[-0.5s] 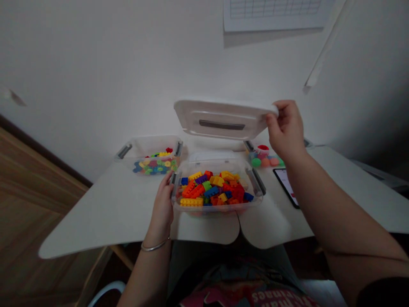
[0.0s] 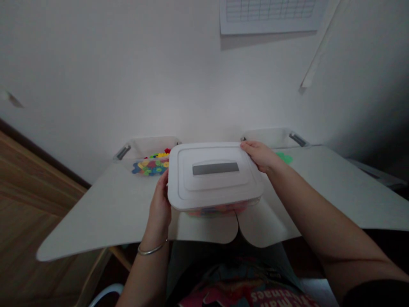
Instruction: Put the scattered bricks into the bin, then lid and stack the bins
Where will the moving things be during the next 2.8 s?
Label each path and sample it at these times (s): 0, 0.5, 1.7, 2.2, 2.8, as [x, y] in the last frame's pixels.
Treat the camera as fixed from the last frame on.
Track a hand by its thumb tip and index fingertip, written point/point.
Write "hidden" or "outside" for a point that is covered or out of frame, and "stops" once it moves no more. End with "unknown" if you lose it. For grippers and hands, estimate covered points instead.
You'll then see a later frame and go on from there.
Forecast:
white lid with gray handle: [215, 173] [216, 178] [216, 182] stops
left hand: [164, 177]/[172, 168] [180, 183]/[175, 171] [181, 189]/[169, 175] [183, 189]/[170, 175] unknown
right hand: [238, 144]/[233, 149] [239, 154]/[234, 151] [245, 167]/[245, 152] [245, 175]/[245, 156] [245, 177]/[240, 158]

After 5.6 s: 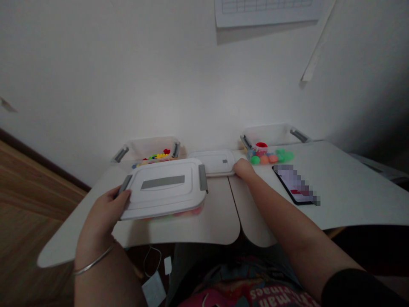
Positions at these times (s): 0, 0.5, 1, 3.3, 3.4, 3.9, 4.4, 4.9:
clear bin of rectangular building bricks: [167, 205] [166, 205] [175, 204] [208, 160] stops
clear bin of colorful gear-shaped toys: [149, 152] [149, 152] [149, 152] [149, 152] [149, 152] [143, 162] [145, 180] [174, 194]
white lid with gray handle: [164, 187] [163, 186] [172, 185] [208, 153] [208, 154] [208, 154] hidden hidden
white lid with gray handle: hidden [218, 155] [241, 127] [210, 139] stops
left hand: [129, 191]/[129, 189] [126, 191]/[122, 180] [150, 212]/[143, 190] [183, 157]/[177, 147] [175, 160]/[169, 150] [161, 166]/[158, 165] [165, 194]/[161, 193] [209, 213]/[212, 205]

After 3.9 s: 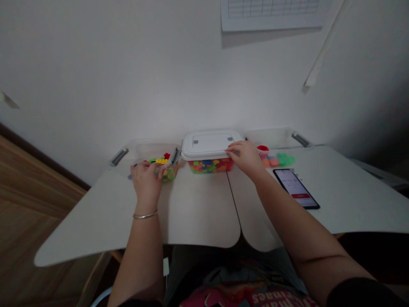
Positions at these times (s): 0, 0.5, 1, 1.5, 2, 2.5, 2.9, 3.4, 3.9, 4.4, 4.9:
clear bin of colorful gear-shaped toys: [147, 163] [149, 181] [178, 196] [216, 192] stops
white lid with gray handle: [212, 142] [212, 141] [212, 142] [212, 143] [213, 142] [211, 141] [204, 138] [209, 142] [223, 142] [221, 166] [220, 180]
left hand: [163, 167]/[161, 165] [167, 195]/[163, 195] [211, 216]/[214, 208] [251, 209]/[257, 198] [192, 149]/[185, 137] [196, 156]/[185, 143] [196, 155]/[189, 143] [184, 145]/[185, 142] [174, 150]/[167, 136] [187, 175]/[188, 168] [187, 183]/[186, 185]
right hand: [228, 151]/[226, 152] [228, 151]/[226, 152] [228, 150]/[225, 152] [229, 152]/[227, 154] [231, 152]/[228, 153] [226, 150]/[223, 153] [226, 138]/[224, 139] [236, 140]/[231, 141] [264, 144]/[261, 137] [258, 163]/[262, 147] [254, 174]/[254, 175]

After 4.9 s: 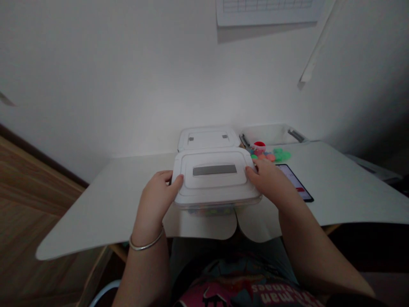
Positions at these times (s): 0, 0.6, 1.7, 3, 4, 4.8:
left hand: [183, 177]/[182, 179] [183, 180]/[177, 168] [182, 170]/[183, 173] [184, 185]/[178, 166] [185, 185]/[183, 172] [184, 183]/[172, 169]
right hand: [247, 167]/[249, 169] [247, 173]/[248, 167] [245, 162]/[244, 167] [245, 171]/[243, 155] [243, 175]/[242, 158] [238, 149]/[233, 142]

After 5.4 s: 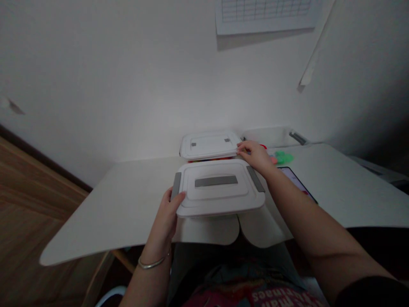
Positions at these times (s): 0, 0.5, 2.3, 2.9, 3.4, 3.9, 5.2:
clear bin of colorful gear-shaped toys: [217, 204] [219, 205] [165, 188] [187, 152] [207, 143] [210, 141] [211, 138]
white lid with gray handle: [217, 185] [219, 190] [164, 177] [186, 139] [204, 121] [207, 117] [209, 115]
white lid with gray handle: [210, 144] [213, 143] [229, 192] [216, 197] [214, 196] stops
left hand: [187, 193]/[183, 185] [185, 198]/[181, 192] [117, 203]/[122, 200] [143, 160]/[142, 156] [170, 128]/[169, 127] [197, 129]/[185, 118] [208, 145]/[201, 123]
right hand: [238, 153]/[237, 153] [240, 153]/[240, 154] [261, 209]/[259, 209] [250, 215]/[247, 216] [249, 214]/[244, 214] stops

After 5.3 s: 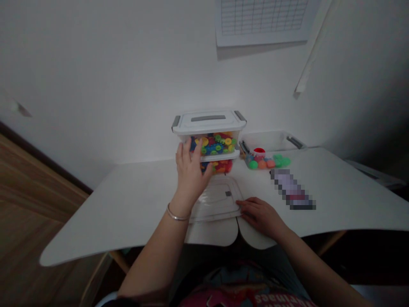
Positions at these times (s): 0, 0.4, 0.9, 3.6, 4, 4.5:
clear bin of balls and round toys: [270, 150] [270, 150] [270, 152] [216, 204] stops
white lid with gray handle: [212, 198] [211, 198] [209, 199] [205, 170] [209, 162] [216, 176]
left hand: [209, 165]/[201, 143] [193, 200]/[186, 188] [177, 199]/[177, 200] unknown
right hand: [243, 215]/[241, 216] [257, 181]/[252, 176] [266, 157]/[264, 154] [252, 173]/[243, 167] [250, 166]/[246, 162] [250, 170]/[247, 164]

